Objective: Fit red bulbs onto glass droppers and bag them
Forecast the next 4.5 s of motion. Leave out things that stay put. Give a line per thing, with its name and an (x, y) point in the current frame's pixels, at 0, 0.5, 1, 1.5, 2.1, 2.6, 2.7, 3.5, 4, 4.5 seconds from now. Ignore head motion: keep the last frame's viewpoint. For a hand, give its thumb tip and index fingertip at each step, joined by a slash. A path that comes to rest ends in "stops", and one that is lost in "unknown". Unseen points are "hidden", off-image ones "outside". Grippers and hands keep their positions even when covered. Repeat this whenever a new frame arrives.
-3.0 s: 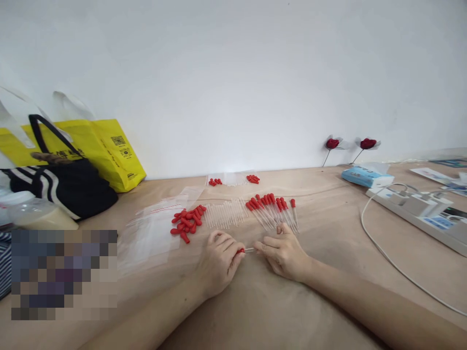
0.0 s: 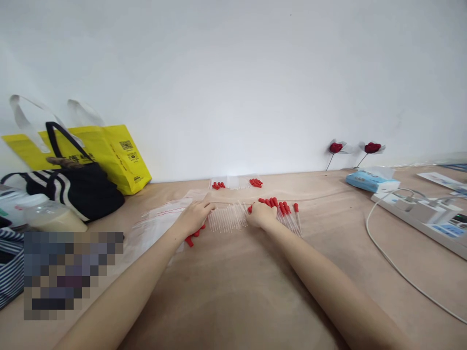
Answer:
red rubber bulb: hidden (229, 250) (230, 246) (232, 241) (234, 249) (237, 254) (238, 256) (247, 215) (248, 207) hidden
glass dropper tube: hidden (258, 239) (251, 245) (250, 238) (246, 247) (248, 253) (248, 254) (256, 223) hidden hidden
right hand: (252, 217)/(252, 216) (272, 242)/(275, 249) (258, 244)/(261, 246) (257, 242)/(251, 242) (261, 250)/(248, 247) (259, 253)/(250, 252) (260, 253)/(250, 253) (260, 227)/(256, 223) (251, 215)/(250, 216) (246, 212)/(246, 212)

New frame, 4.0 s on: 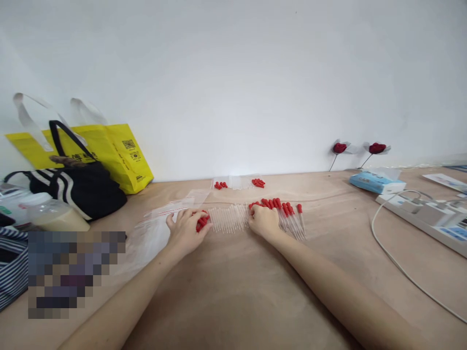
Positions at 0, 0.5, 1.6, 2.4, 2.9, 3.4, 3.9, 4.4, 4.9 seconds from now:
red rubber bulb: hidden (199, 225) (232, 240) (236, 249) (238, 242) (240, 244) (243, 254) (244, 250) (255, 206)
left hand: (210, 223)/(208, 219) (205, 223)/(206, 224) (236, 244)/(238, 243) (236, 250)/(241, 244) (238, 244)/(241, 243) (241, 245)/(244, 247) (245, 253)/(248, 257) (246, 250)/(248, 253) (232, 236)/(233, 237)
right hand: (254, 216)/(253, 217) (249, 212)/(249, 212) (270, 249)/(272, 253) (266, 247)/(261, 241) (268, 246)/(259, 247) (265, 252)/(258, 254) (269, 253)/(257, 254) (264, 251)/(255, 252) (257, 213)/(257, 211)

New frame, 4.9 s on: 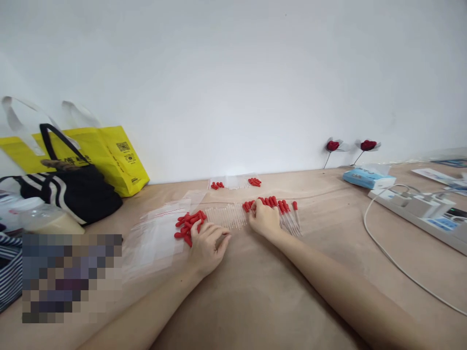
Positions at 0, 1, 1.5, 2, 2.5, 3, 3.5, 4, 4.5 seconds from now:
red rubber bulb: hidden (183, 220) (206, 224) (231, 239) (233, 250) (239, 246) (242, 244) (243, 255) (244, 258)
glass dropper tube: hidden hidden (242, 205) (264, 238) (262, 241) (257, 244) (255, 246) (254, 255) (254, 257)
left hand: (228, 235)/(229, 235) (189, 224)/(189, 225) (202, 223)/(203, 227) (231, 244)/(234, 243) (235, 253)/(239, 249) (239, 249)/(242, 247) (240, 248)/(246, 246) (244, 254)/(248, 259) (247, 256)/(249, 260)
right hand: (253, 212)/(254, 209) (243, 213)/(244, 213) (247, 212)/(248, 215) (273, 243)/(270, 245) (273, 242)/(261, 238) (267, 250)/(257, 246) (265, 251)/(256, 251) (272, 257)/(256, 255) (266, 255)/(254, 256)

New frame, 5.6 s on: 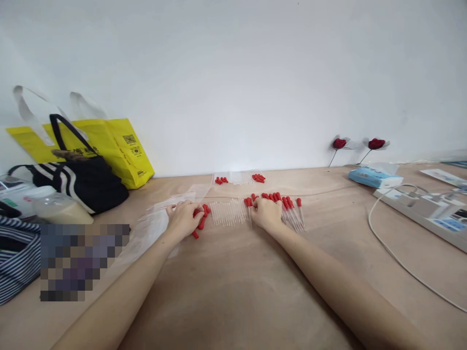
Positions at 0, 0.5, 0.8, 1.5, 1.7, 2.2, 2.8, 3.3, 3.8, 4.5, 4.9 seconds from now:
red rubber bulb: hidden hidden hidden (239, 239) (239, 238) (242, 236) (244, 241) (245, 245) (245, 243) (249, 199) hidden
glass dropper tube: hidden hidden hidden (251, 211) (259, 232) (255, 236) (256, 241) (255, 244) (255, 243) hidden hidden
left hand: (201, 212)/(202, 216) (208, 212)/(205, 209) (207, 212)/(206, 209) (241, 240)/(244, 238) (240, 239)/(242, 240) (243, 238)/(247, 239) (244, 242)/(248, 245) (247, 246)/(248, 251) (248, 244)/(249, 247) (208, 211)/(208, 208) (206, 213)/(204, 215)
right hand: (254, 207)/(255, 210) (249, 207)/(252, 213) (246, 208)/(249, 210) (258, 215)/(255, 217) (276, 235)/(261, 229) (272, 242)/(258, 237) (268, 244)/(259, 244) (264, 244)/(258, 246) (260, 243)/(256, 246) (250, 208)/(250, 205) (248, 206)/(248, 207)

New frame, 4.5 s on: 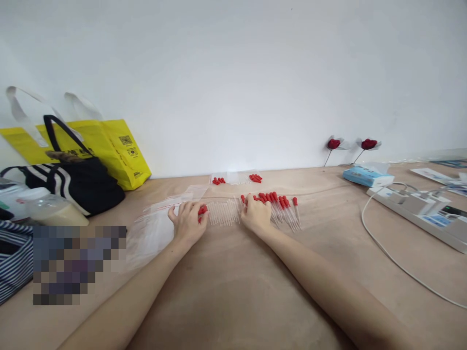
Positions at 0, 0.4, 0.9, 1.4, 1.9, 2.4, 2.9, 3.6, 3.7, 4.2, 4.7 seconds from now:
red rubber bulb: hidden hidden (204, 212) (208, 208) (239, 239) (240, 236) (242, 238) (245, 249) (245, 247) (245, 207) (243, 202)
glass dropper tube: hidden hidden hidden hidden (265, 228) (258, 235) (255, 239) (254, 248) (254, 246) (256, 218) hidden
left hand: (206, 211)/(206, 208) (203, 213)/(201, 216) (206, 212)/(208, 211) (203, 213)/(206, 212) (229, 243)/(243, 238) (241, 238)/(242, 238) (243, 238)/(247, 240) (247, 247)/(251, 251) (247, 246)/(250, 249) (220, 216)/(221, 209) (202, 212)/(199, 216)
right hand: (247, 208)/(247, 205) (245, 206)/(246, 207) (242, 206)/(244, 207) (243, 204)/(246, 208) (276, 231)/(271, 232) (268, 239)/(259, 237) (271, 243)/(258, 240) (268, 248)/(257, 247) (266, 247)/(257, 246) (259, 222)/(256, 217) (247, 208)/(248, 209)

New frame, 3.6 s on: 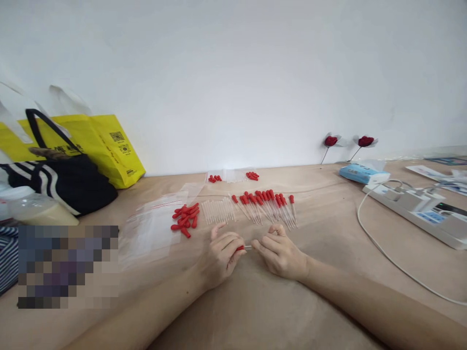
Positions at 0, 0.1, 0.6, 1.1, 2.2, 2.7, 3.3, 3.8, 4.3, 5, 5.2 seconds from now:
red rubber bulb: (240, 248) (240, 246) (241, 205) (239, 200) hidden hidden hidden hidden hidden hidden hidden
glass dropper tube: (250, 247) (249, 245) (252, 216) hidden hidden hidden hidden hidden hidden hidden hidden
red rubber bulb: hidden hidden hidden (190, 211) (222, 216) (232, 243) (232, 236) (233, 235) (238, 245) (237, 241) (236, 238)
glass dropper tube: hidden hidden hidden hidden (246, 229) (255, 241) (249, 236) (245, 240) (246, 245) (246, 241) (245, 238)
left hand: (242, 247)/(246, 250) (242, 245)/(245, 249) (215, 215)/(216, 207) (197, 211)/(194, 215) (219, 216)/(217, 221) (234, 245)/(237, 238) (232, 237)/(236, 237) (233, 237)/(237, 237) (239, 246)/(244, 248) (237, 242)/(243, 242) (236, 240)/(243, 235)
right hand: (263, 247)/(253, 246) (262, 246)/(252, 245) (255, 221)/(251, 215) (243, 207)/(244, 208) (260, 225)/(262, 227) (261, 243)/(264, 238) (257, 235)/(259, 240) (253, 245)/(248, 244) (258, 244)/(250, 246) (252, 242)/(245, 242) (250, 239)/(245, 239)

